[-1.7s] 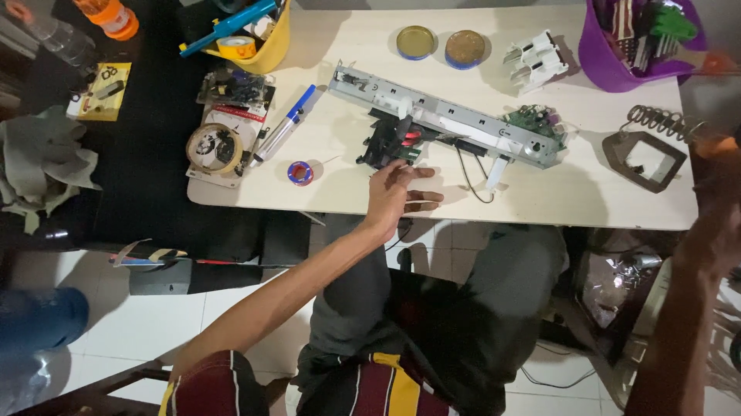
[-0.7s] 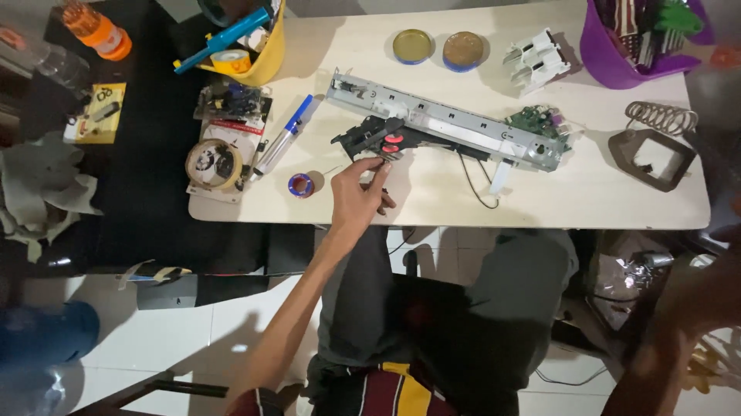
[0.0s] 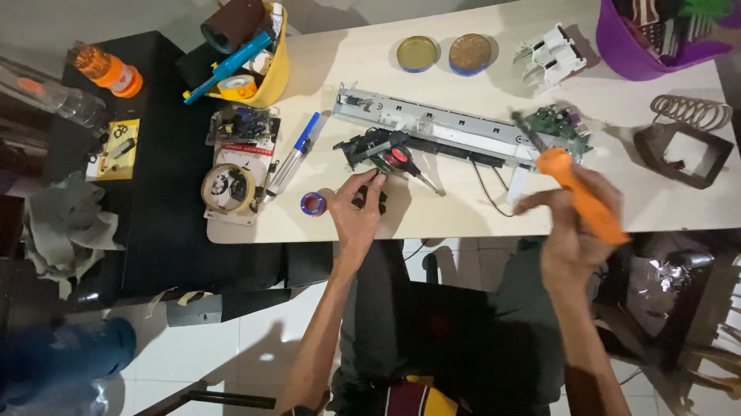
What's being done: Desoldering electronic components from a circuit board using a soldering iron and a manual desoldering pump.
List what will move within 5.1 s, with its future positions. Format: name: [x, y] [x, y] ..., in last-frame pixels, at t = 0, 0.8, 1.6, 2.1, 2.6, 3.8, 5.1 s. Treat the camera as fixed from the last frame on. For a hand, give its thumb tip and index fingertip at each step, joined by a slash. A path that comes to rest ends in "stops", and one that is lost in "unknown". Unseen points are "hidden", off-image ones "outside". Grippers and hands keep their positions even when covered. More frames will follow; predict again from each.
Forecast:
orange soldering iron: [567, 179] [488, 136] [531, 147] [528, 174] [524, 174] [506, 182] [500, 180]
red and black scissors: [408, 165] [439, 161] [483, 139] [499, 115] stops
small green circuit board: [383, 164] [379, 162] [385, 155] [397, 160] [399, 161] [396, 169] [379, 185]
black plastic bracket with ribbon cable: [367, 147] [365, 143] [371, 138] [383, 140] [387, 139] [385, 148] [377, 159]
left hand: [380, 179]/[379, 171] [375, 175]/[376, 168] [382, 170]/[381, 160] [399, 176]/[393, 166] [396, 177]/[394, 166] [402, 179]/[390, 176] [390, 186]/[376, 182]
right hand: [559, 193]/[575, 175] [449, 172]/[460, 159] [520, 160]/[541, 117] [549, 171]/[536, 166] [550, 173]/[538, 167] [524, 182]/[513, 172] [519, 177]/[509, 172]

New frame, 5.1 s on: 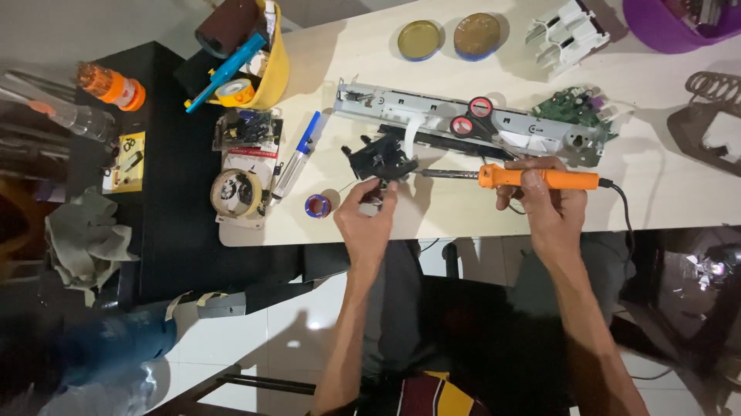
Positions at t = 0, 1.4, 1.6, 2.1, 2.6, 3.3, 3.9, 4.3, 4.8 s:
orange soldering iron: [509, 177] [454, 118] [454, 114] [451, 117] [515, 154] [519, 175] [506, 172] [516, 167] [516, 168]
small green circuit board: [383, 185] [401, 160] [401, 158] [400, 160] [402, 160] [398, 163] [397, 162] stops
black plastic bracket with ribbon cable: [380, 158] [400, 134] [397, 132] [393, 135] [396, 136] [391, 138] stops
left hand: [394, 186]/[380, 182] [404, 172]/[379, 148] [407, 178]/[382, 145] [407, 185]/[383, 146] [404, 182]/[383, 146] [402, 179]/[383, 148] [402, 178]/[379, 146] [401, 175]/[377, 145] [396, 175]/[371, 148]
right hand: [530, 173]/[520, 167] [436, 154]/[436, 137] [434, 146]/[434, 127] [432, 145]/[432, 130] [504, 159]/[515, 124] [526, 167]/[524, 166] [518, 167]/[512, 163] [534, 160]/[526, 156] [534, 159]/[522, 158]

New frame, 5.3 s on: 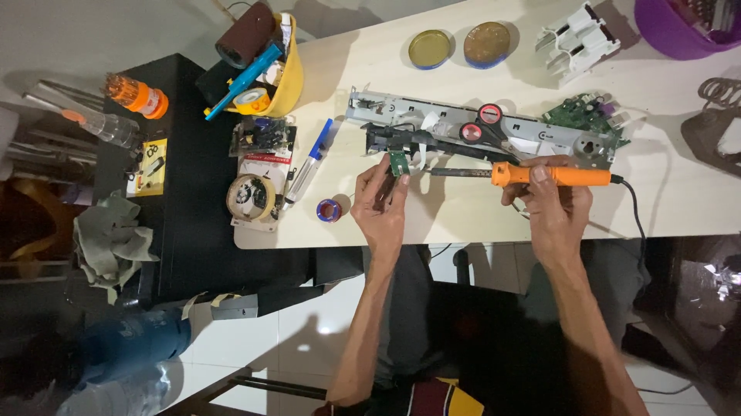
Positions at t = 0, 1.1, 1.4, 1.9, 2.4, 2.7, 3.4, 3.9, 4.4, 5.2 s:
orange soldering iron: [521, 174] [519, 175] [520, 175] [521, 176] [530, 178] [508, 147] [460, 129] [472, 112] [475, 114] [477, 120]
small green circuit board: [398, 163] [402, 161] [400, 159] [402, 162] [409, 163] [414, 159] [412, 168] [417, 168] [423, 171] [429, 173]
black plastic bracket with ribbon cable: [394, 139] [397, 138] [393, 137] [399, 136] [400, 135] [411, 137] [416, 142] [423, 140] [427, 141] [430, 146]
left hand: [404, 179]/[383, 158] [411, 177]/[389, 155] [411, 177]/[392, 161] [411, 176]/[393, 162] [416, 177]/[400, 164] [422, 175]/[407, 163] [418, 177]/[405, 163] [420, 183]/[409, 168] [428, 184]/[421, 173] [433, 185]/[426, 176]
right hand: [539, 166]/[531, 164] [536, 169]/[526, 163] [537, 168]/[526, 163] [539, 169]/[529, 164] [556, 173]/[544, 163] [477, 170]/[484, 156] [446, 158]/[443, 142] [461, 138]/[457, 124] [462, 142]/[457, 127] [462, 145]/[460, 130]

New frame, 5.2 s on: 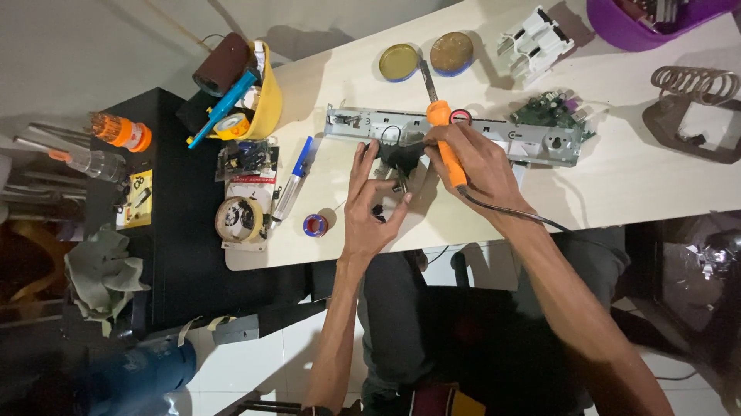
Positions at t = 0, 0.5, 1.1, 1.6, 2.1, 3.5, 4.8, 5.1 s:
orange soldering iron: [442, 127] [483, 154] [528, 192] [513, 197] [504, 197] [494, 225] stops
right hand: [431, 152]/[426, 138] [469, 161]/[471, 130] [540, 197]/[529, 173] [523, 198]/[513, 189] [512, 195]/[505, 187] [485, 225]/[491, 216] stops

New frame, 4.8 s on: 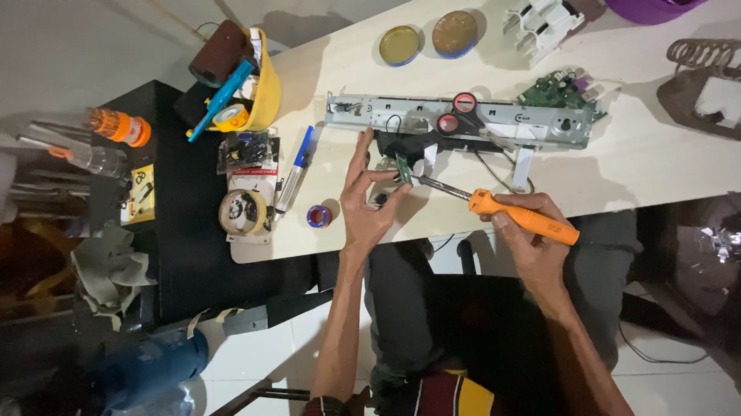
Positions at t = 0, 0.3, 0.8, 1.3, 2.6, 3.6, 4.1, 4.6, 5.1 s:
orange soldering iron: [500, 210] [499, 210] [495, 210] [519, 211] [517, 217] [488, 150] [486, 140] [487, 140] [482, 144]
left hand: [411, 182]/[399, 174] [408, 181]/[398, 172] [397, 177]/[385, 169] [417, 184]/[403, 178] [400, 185]/[387, 173] [407, 188]/[391, 170] [402, 192]/[382, 133] [402, 193]/[406, 125] [401, 194]/[392, 127]
right hand: [491, 212]/[500, 201] [487, 211]/[498, 201] [485, 212]/[493, 200] [516, 212]/[530, 205] [506, 215]/[520, 210] [503, 154]/[498, 143] [499, 144]/[494, 133] [498, 144]/[493, 124] [492, 150]/[490, 134]

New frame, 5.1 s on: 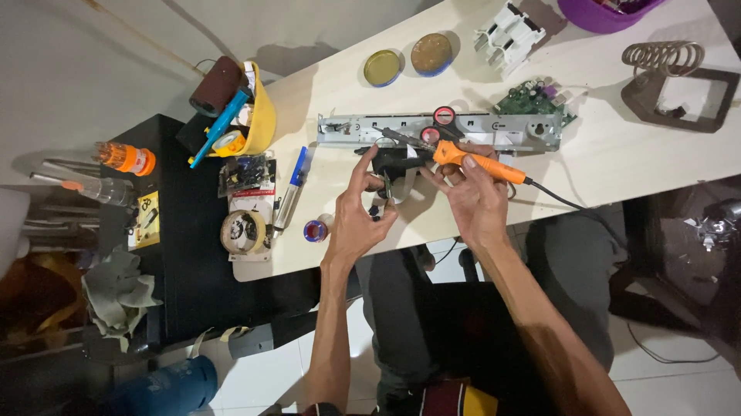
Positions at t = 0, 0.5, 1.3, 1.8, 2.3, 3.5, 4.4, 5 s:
orange soldering iron: [460, 157] [458, 159] outside outside outside outside stops
small green circuit board: [387, 187] [381, 192] [380, 202] [380, 200] [383, 202] [372, 197] [375, 196] [374, 205]
black plastic bracket with ribbon cable: [394, 161] [389, 163] [388, 175] [386, 177] [385, 178] [379, 177] [382, 174] [381, 181]
left hand: [388, 208]/[374, 147] [385, 214]/[366, 152] [388, 216]/[363, 166] [386, 215]/[361, 165] [385, 212]/[360, 163] [378, 210]/[351, 164] [383, 209]/[365, 167] [381, 213]/[352, 162]
right hand: [466, 162]/[465, 147] [465, 162]/[462, 148] outside outside outside outside outside [422, 224]/[424, 209]

